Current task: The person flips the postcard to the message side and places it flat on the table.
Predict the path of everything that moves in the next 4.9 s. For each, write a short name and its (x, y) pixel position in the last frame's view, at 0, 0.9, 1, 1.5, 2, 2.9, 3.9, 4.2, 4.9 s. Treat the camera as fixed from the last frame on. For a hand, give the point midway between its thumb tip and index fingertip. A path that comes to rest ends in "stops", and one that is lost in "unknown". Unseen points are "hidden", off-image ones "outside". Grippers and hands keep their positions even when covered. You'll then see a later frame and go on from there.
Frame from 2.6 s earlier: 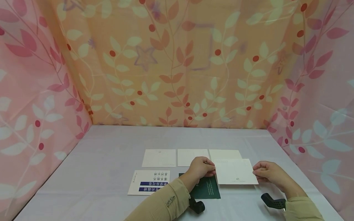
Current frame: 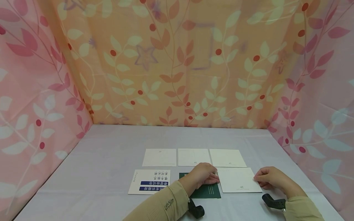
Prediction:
left hand: (217, 172) (216, 171) (215, 170) (209, 166) (200, 164) (182, 166) (176, 166) stops
right hand: (255, 181) (255, 179) (254, 178) (242, 169) (227, 164) (216, 168) (215, 172) stops

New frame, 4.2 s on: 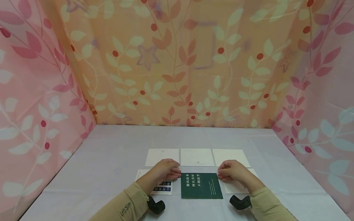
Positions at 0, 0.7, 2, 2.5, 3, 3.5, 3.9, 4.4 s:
green postcard with white back: (201, 185) (201, 185) (201, 184) (201, 184) (200, 180) (199, 177) stops
left hand: (178, 166) (178, 165) (184, 171) (183, 172) (183, 170) (182, 167) stops

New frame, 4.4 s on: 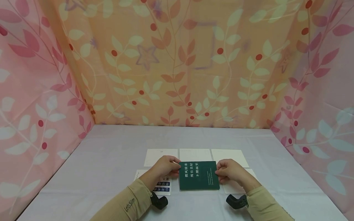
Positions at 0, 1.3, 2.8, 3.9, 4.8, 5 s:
green postcard with white back: (199, 176) (198, 169) (198, 164) (198, 167) stops
right hand: (216, 174) (216, 168) (217, 165) (216, 166) stops

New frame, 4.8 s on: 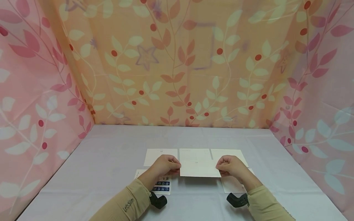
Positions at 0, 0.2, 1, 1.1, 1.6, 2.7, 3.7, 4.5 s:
green postcard with white back: (199, 168) (199, 169) (199, 170) (199, 170) (199, 172) (199, 180) stops
left hand: (180, 167) (180, 167) (179, 170) (179, 170) (180, 171) (180, 176) (179, 175) (176, 170)
right hand: (216, 168) (216, 168) (216, 169) (216, 169) (216, 171) (217, 177) (218, 177) (212, 170)

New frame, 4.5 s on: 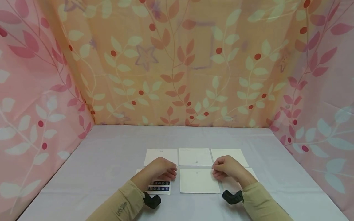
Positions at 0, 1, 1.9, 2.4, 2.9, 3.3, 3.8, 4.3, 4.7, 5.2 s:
left hand: (175, 169) (156, 166) (138, 167) (131, 167) (131, 167) (132, 168) (134, 173) stops
right hand: (212, 170) (186, 169) (172, 177) stops

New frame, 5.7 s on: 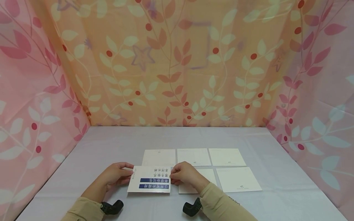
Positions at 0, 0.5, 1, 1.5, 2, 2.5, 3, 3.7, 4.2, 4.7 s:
white postcard with blue text bands: (150, 179) (151, 177) (153, 175) (154, 174) (155, 173) stops
right hand: (169, 179) (170, 175) (171, 172) (172, 171) stops

